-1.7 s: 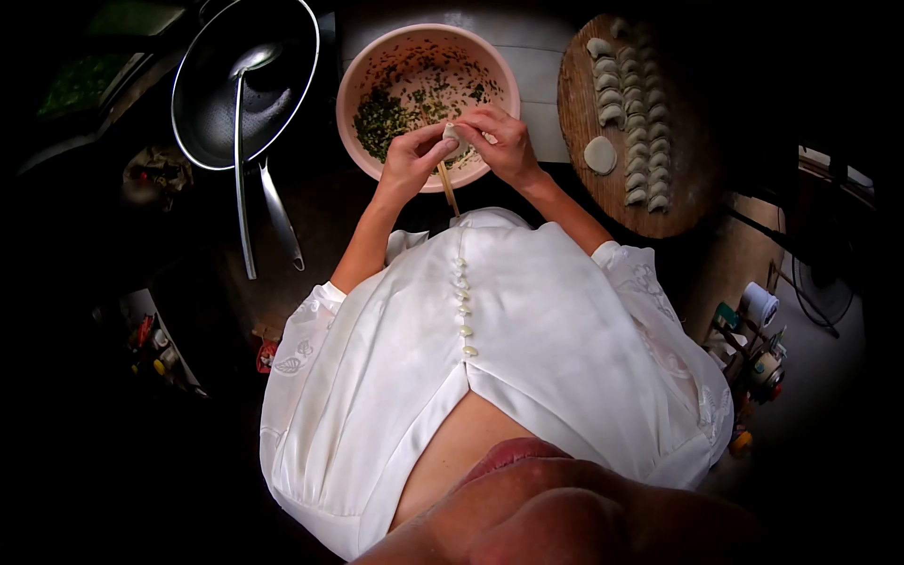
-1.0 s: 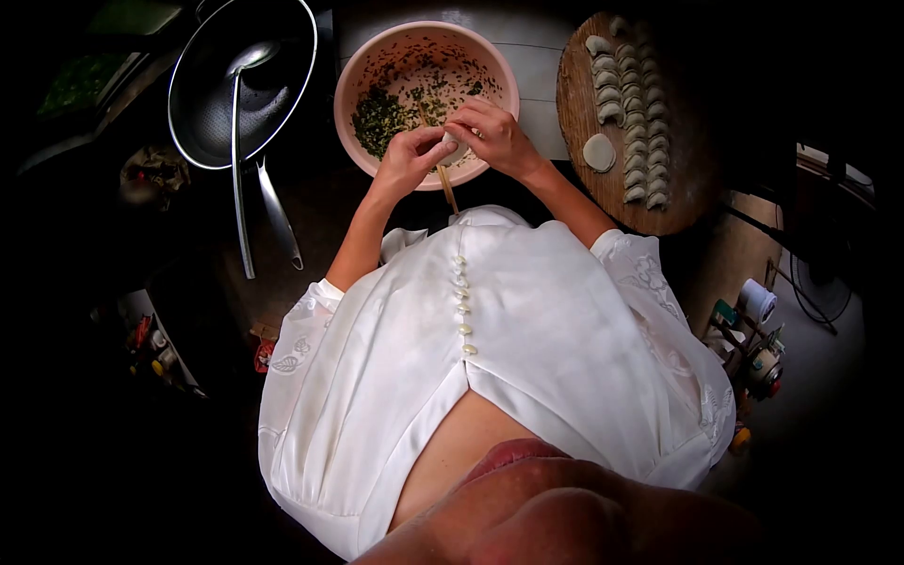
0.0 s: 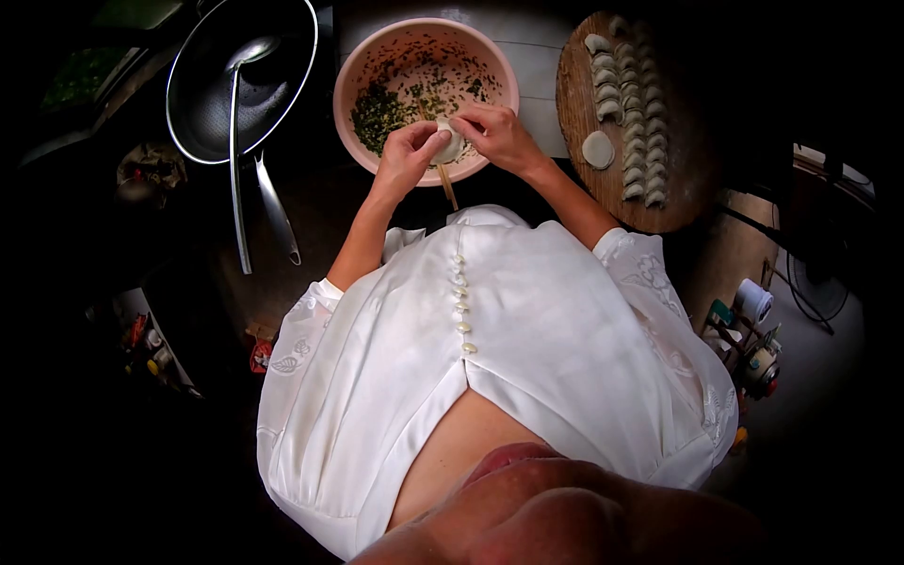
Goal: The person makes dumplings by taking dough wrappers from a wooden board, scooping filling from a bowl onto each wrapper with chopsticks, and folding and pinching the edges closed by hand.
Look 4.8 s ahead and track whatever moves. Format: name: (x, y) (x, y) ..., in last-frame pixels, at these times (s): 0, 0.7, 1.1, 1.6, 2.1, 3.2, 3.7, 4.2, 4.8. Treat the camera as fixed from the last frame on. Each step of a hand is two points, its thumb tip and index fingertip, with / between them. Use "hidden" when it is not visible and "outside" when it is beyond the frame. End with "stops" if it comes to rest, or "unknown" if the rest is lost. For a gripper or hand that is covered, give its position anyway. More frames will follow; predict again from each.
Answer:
left hand: (447, 134)/(447, 134) (446, 130)/(446, 134) (447, 133)/(447, 136) (448, 131)/(447, 126) (454, 136)/(449, 126) (459, 138)/(457, 131) (452, 134)/(451, 129) (456, 140)/(447, 124) (463, 152)/(453, 131)

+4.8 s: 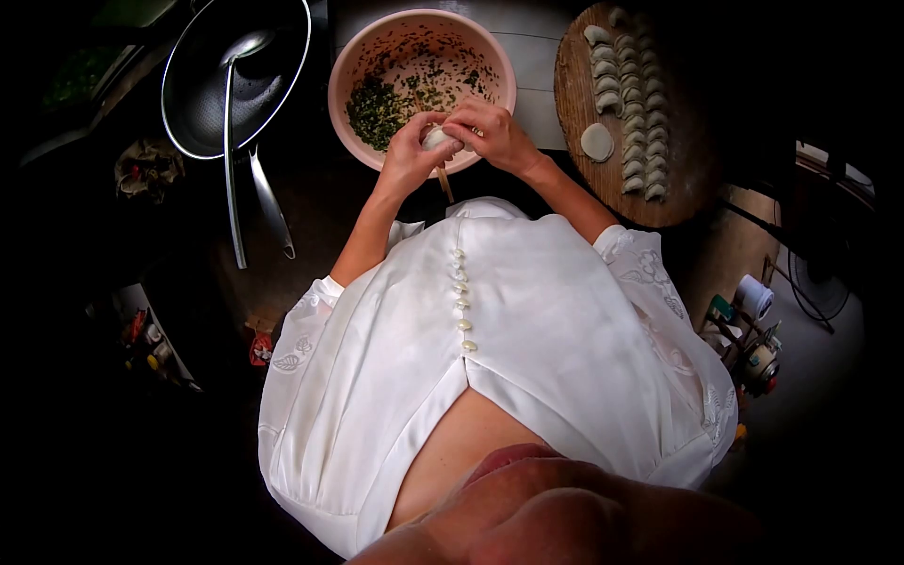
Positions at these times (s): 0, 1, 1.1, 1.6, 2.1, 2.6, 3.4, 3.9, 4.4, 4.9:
pleated white dumpling: (438, 137) (465, 142) (477, 141) (569, 132) (610, 121) stops
round dough wrapper: (597, 141) (597, 141) (597, 141) (597, 141) (597, 141) (597, 141) (602, 149) (554, 143) (487, 133) (452, 125)
left hand: (458, 144)/(448, 123) (478, 145)/(476, 128) (493, 147)/(494, 130) (562, 154)/(578, 124) (601, 141)/(602, 126) (599, 140)/(597, 134) (592, 126)/(591, 124) (568, 134)/(574, 133) (498, 123)/(507, 118) (453, 110)/(467, 106)
right hand: (451, 129)/(448, 124) (472, 152)/(465, 112) (485, 147)/(483, 116) (582, 140)/(583, 123) (622, 128)/(620, 110) (623, 125)/(622, 107) (622, 151)/(622, 147) (624, 137)/(622, 128) (625, 124)/(627, 108) (603, 126)/(596, 112)

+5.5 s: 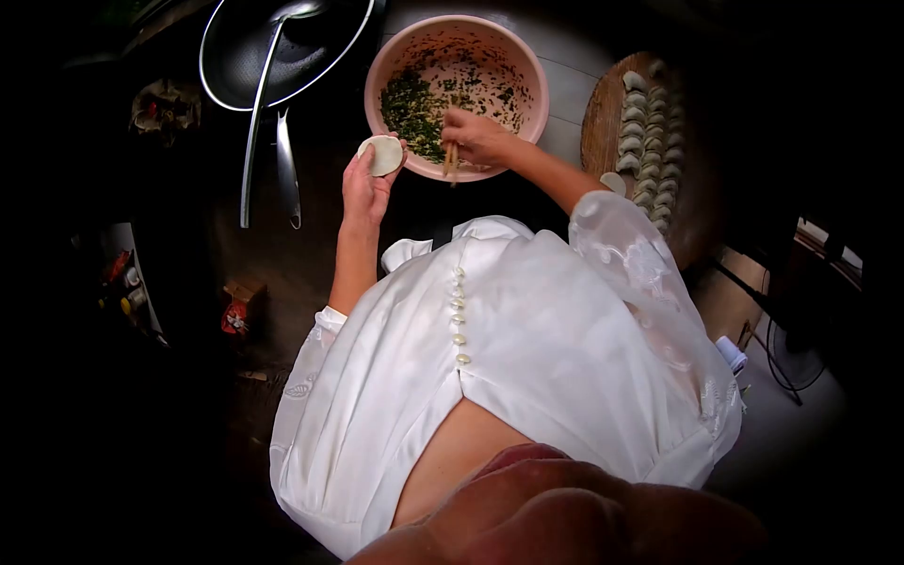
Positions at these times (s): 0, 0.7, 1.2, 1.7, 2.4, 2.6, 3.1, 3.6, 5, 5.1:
round dough wrapper: (380, 155) (374, 146) (372, 146) (369, 146) (374, 147) (379, 147) (407, 110) (415, 108) (375, 137) (373, 138)
pair of wooden chopsticks: (452, 147) (507, 105) (480, 92) (457, 102) (464, 110) (471, 109) (465, 131) (469, 145) (477, 115) (481, 114)
left hand: (369, 145)/(385, 136) (367, 137)/(382, 129) (366, 136)/(381, 129) (361, 135)/(375, 129) (362, 136)/(376, 130) (366, 135)/(382, 129) (386, 99)/(405, 93) (387, 92)/(418, 89) (347, 126)/(377, 118) (344, 130)/(376, 121)
right hand: (452, 149)/(454, 146) (483, 100)/(482, 97) (456, 90)/(455, 90) (438, 103)/(433, 99) (458, 99)/(446, 103) (466, 98)/(453, 101) (453, 130)/(448, 117) (460, 145)/(452, 130) (470, 104)/(463, 111) (475, 103)/(465, 110)

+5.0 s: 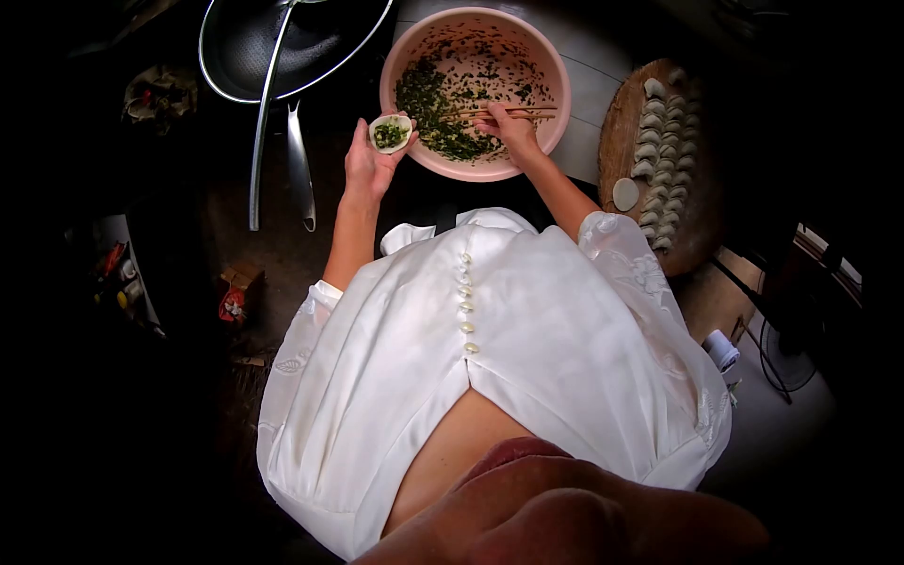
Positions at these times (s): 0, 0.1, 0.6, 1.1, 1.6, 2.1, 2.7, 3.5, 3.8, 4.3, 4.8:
round dough wrapper: (391, 133) (390, 134) (401, 124) (417, 109) (425, 111) (433, 119) (437, 121) (440, 126) (437, 127) (444, 130) (458, 133)
pair of wooden chopsticks: (497, 113) (501, 113) (503, 102) (497, 149) (512, 117) (512, 111) (512, 109) (515, 115) (546, 107) (476, 154) (477, 155)
left hand: (362, 121)/(394, 112) (358, 124)/(392, 115) (370, 109)/(403, 104) (388, 93)/(419, 87) (395, 90)/(427, 89) (412, 87)/(444, 99) (416, 87)/(450, 102) (422, 90)/(450, 101) (419, 97)/(447, 107) (437, 107)/(459, 113) (455, 111)/(476, 115)
right hand: (490, 102)/(481, 108) (496, 101)/(483, 106) (506, 90)/(491, 89) (481, 149)/(476, 138) (525, 106)/(508, 102) (527, 95)/(507, 99) (528, 93)/(510, 96) (530, 101)/(514, 105) (548, 98)/(535, 94) (479, 157)/(467, 148) (474, 155)/(469, 145)

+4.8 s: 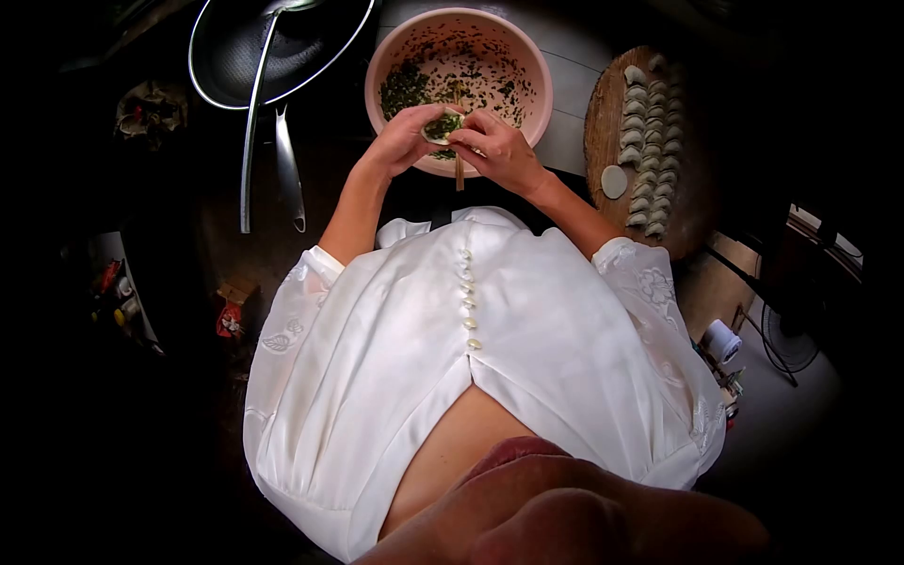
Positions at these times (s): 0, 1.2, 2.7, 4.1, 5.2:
round dough wrapper: (442, 127) (456, 135) (460, 126) (468, 126) (473, 126)
left hand: (438, 106)/(459, 110) (467, 140)/(478, 120) (463, 136)/(468, 115) (474, 137)/(478, 117) (478, 135)/(482, 115)
right hand: (459, 148)/(453, 138) (470, 130)/(471, 119) (480, 133)/(479, 122) (487, 132)/(485, 122) (491, 128)/(491, 116)

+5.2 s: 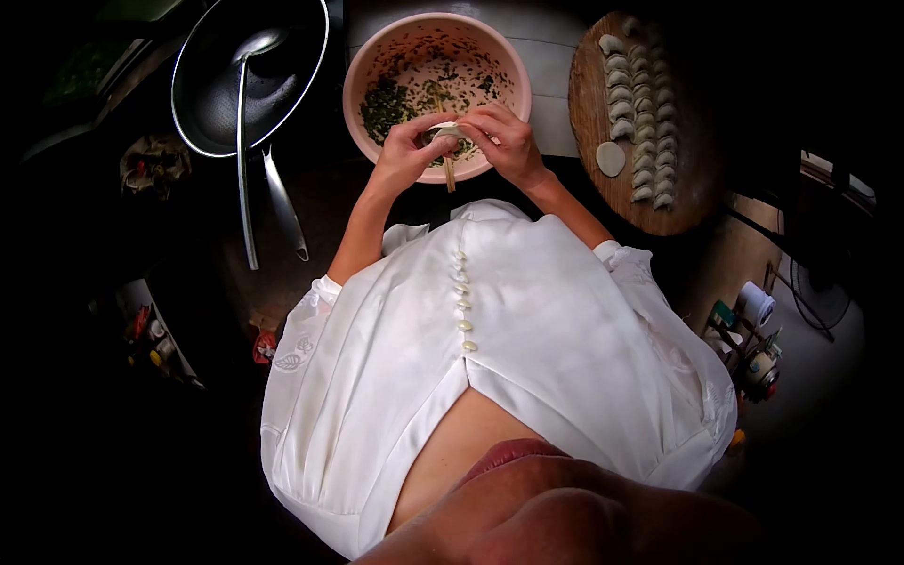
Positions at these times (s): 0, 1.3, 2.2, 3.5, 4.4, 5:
round dough wrapper: (446, 131) (456, 126) (456, 126) (462, 127) (465, 130) (466, 134)
left hand: (453, 139)/(455, 118) (467, 139)/(463, 111) (466, 138)/(467, 117) (470, 138)/(472, 121) (472, 142)/(475, 127) (471, 144)/(474, 131)

